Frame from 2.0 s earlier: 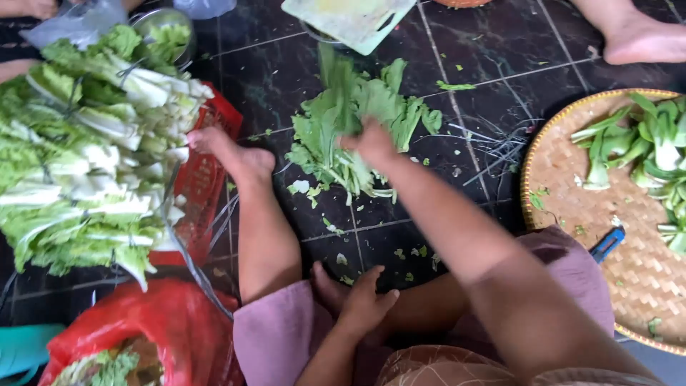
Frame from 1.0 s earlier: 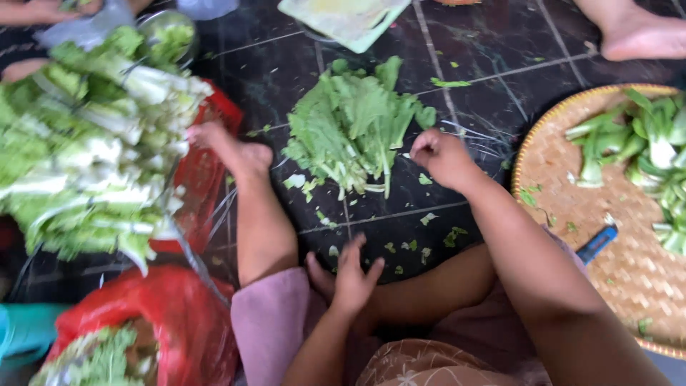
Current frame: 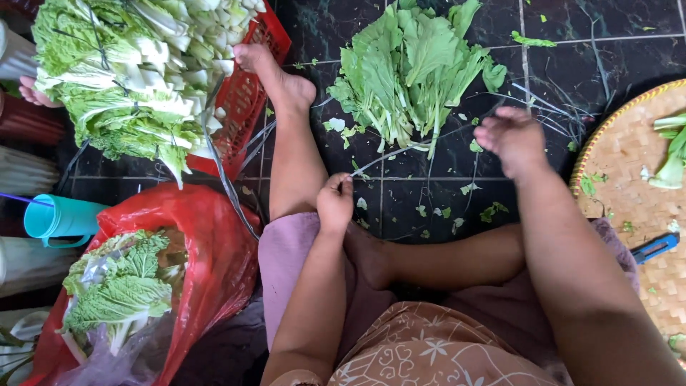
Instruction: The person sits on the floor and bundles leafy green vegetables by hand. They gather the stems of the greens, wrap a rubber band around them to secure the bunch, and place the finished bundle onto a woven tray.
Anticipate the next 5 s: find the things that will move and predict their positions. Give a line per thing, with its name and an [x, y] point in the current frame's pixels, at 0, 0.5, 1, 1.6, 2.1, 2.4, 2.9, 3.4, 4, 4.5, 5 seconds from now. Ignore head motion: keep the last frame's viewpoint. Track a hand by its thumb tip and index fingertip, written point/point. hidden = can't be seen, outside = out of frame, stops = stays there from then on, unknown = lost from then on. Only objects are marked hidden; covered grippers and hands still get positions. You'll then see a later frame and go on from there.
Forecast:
small bunch of leafy greens: hidden hidden hidden hidden hidden hidden [450, 81] outside [439, 46] [454, 60] [439, 56]
thin gray tying string: [402, 151] [389, 150] [397, 146] [394, 149] [395, 179] [420, 169] [418, 179] stops
left hand: [347, 179]/[350, 176] [333, 174]/[337, 171] [351, 170]/[355, 168] [358, 176]/[362, 172] [386, 191]/[390, 191] [361, 180]/[363, 174] [369, 195]/[343, 181] [377, 194]/[339, 154] [376, 202]/[363, 176] [384, 212]/[375, 183] [383, 214]/[375, 185]
right hand: [495, 124]/[500, 114] [446, 200]/[449, 205] [556, 115]/[563, 99] [568, 126]/[601, 94] [409, 178]/[413, 180] [482, 159]/[480, 161] [433, 112]/[447, 107] [502, 62]/[500, 59] [418, 73]/[439, 69] [464, 69]/[464, 63] [415, 92]/[448, 84]

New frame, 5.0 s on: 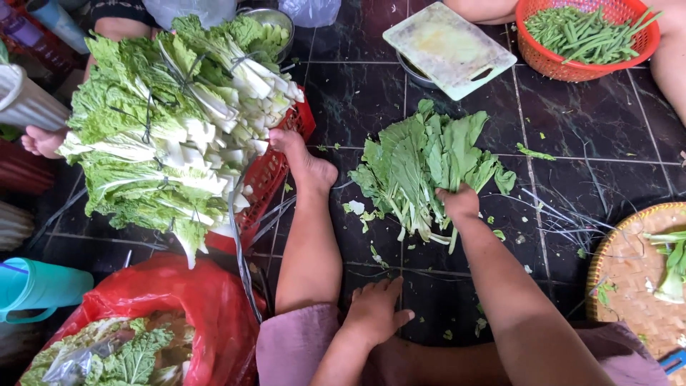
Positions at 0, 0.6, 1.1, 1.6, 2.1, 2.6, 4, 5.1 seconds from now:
small bunch of leafy greens: [459, 159] [514, 167] [385, 270] [402, 259] [421, 251] [419, 245] [414, 251] [395, 254]
left hand: [411, 314]/[400, 279] [431, 315]/[419, 287] [419, 285]/[416, 285] [412, 279]/[412, 276] [403, 279]/[403, 284] [397, 275]/[388, 284] [381, 269]/[383, 279] [415, 281]/[415, 277]
right hand: [436, 188]/[465, 183] [501, 201]/[494, 201] [422, 311]/[430, 304] [416, 310]/[421, 298] [419, 292]/[436, 283] [422, 280]/[431, 273] [423, 289]/[432, 283] [412, 300]/[415, 284]

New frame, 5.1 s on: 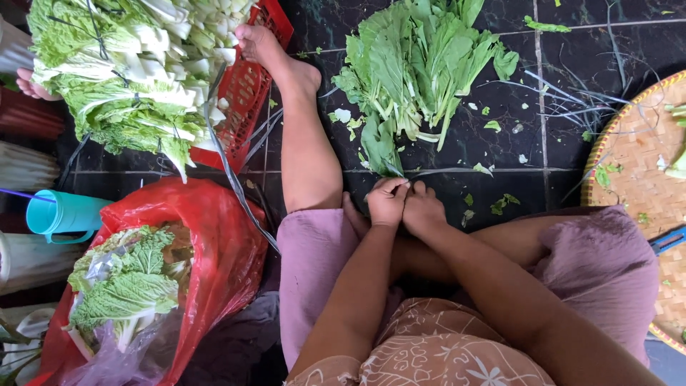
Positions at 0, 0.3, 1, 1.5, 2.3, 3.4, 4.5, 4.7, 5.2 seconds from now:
thin gray tying string: [413, 175] [405, 178] [403, 170] [397, 173] [396, 172] [400, 183] hidden hidden hidden
left hand: [407, 183]/[406, 179] [405, 182]/[405, 179] [405, 179]/[406, 177] [406, 179]/[406, 176] [408, 178]/[408, 173] [404, 179]/[406, 180] [394, 181]/[399, 192] [394, 178]/[398, 190] [402, 188]/[398, 171]
right hand: [404, 201]/[409, 187] [414, 183]/[420, 190] [414, 171]/[417, 172] [415, 173]/[435, 175] [407, 180]/[410, 174] [431, 174]/[434, 173] [400, 194]/[405, 197] [401, 195]/[405, 197] [410, 192]/[414, 195]

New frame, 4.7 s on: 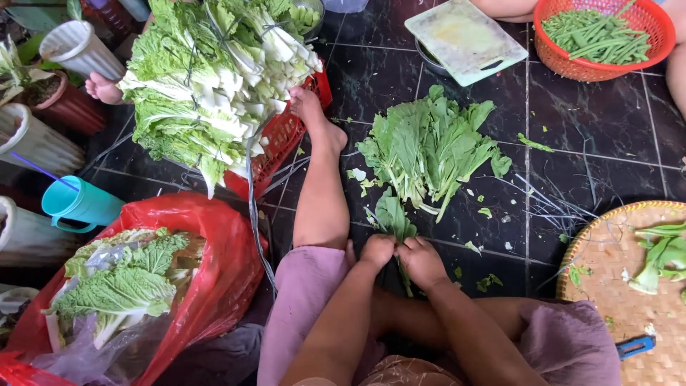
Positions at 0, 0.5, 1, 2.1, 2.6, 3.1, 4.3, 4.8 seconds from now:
thin gray tying string: hidden hidden hidden [409, 250] [406, 241] [406, 245] [415, 237] [408, 241]
left hand: [396, 237]/[397, 249] [402, 247]/[400, 231] [407, 252]/[404, 251] [389, 232]/[390, 238] [402, 232]/[401, 235] [381, 237]/[374, 227] [407, 247]/[406, 245] [406, 250]/[406, 249]
right hand: [400, 253]/[403, 255] [409, 252]/[411, 255] [414, 255]/[414, 257] [426, 244]/[428, 248] [411, 247]/[406, 241] [417, 240]/[414, 238] [424, 244]/[423, 241] [415, 238]/[413, 231]

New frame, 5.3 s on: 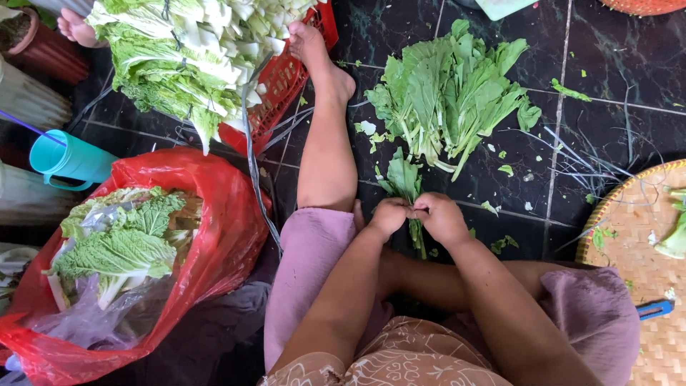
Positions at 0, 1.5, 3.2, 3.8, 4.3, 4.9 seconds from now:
small bunch of leafy greens: [406, 186] [409, 185] [651, 370] [683, 355] stops
thin gray tying string: [413, 209] [429, 218] hidden hidden hidden hidden
thin gray tying string: hidden hidden hidden hidden [610, 176] [472, 191]
left hand: [417, 210]/[413, 204] [418, 209]/[415, 210] [423, 221]/[423, 218] [425, 224]/[424, 218] [448, 217]/[441, 180] [405, 212]/[399, 213]
right hand: [413, 211]/[415, 206] [421, 209]/[421, 207] outside [626, 239]/[631, 241] [541, 203]/[534, 200] [476, 202]/[476, 203]

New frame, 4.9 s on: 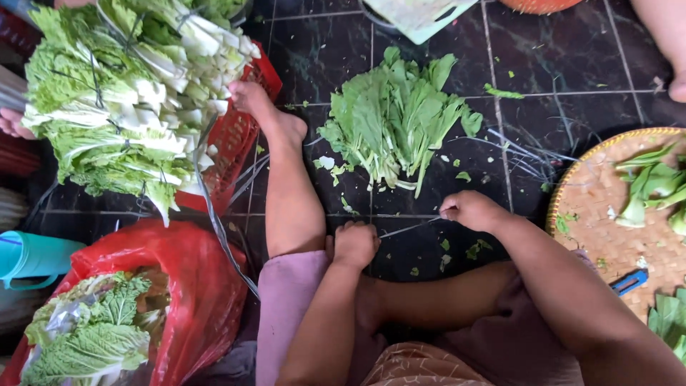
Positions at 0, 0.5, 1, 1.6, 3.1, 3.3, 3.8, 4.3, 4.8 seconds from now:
small bunch of leafy greens: hidden [429, 134] [433, 135] [375, 188] [326, 182] [331, 180] [350, 191] [394, 204] [402, 206]
thin gray tying string: [409, 227] [387, 237] [387, 237] [387, 237] [387, 237] [387, 237] [387, 237] [421, 232] [432, 229]
left hand: [378, 238]/[373, 239] [381, 232]/[374, 225] [396, 225]/[389, 216] [384, 211]/[389, 209] [360, 202]/[362, 196] [367, 203]/[368, 196] [380, 214]/[381, 210] [414, 238]/[414, 236] [416, 247]/[405, 248]
right hand: [442, 214]/[442, 214] [426, 174]/[437, 180] [423, 160]/[427, 165] [393, 223]/[399, 221] [438, 113]/[437, 114] [431, 149]/[426, 150] [383, 242]/[385, 237] [438, 228]/[436, 223] [450, 226]/[450, 220]

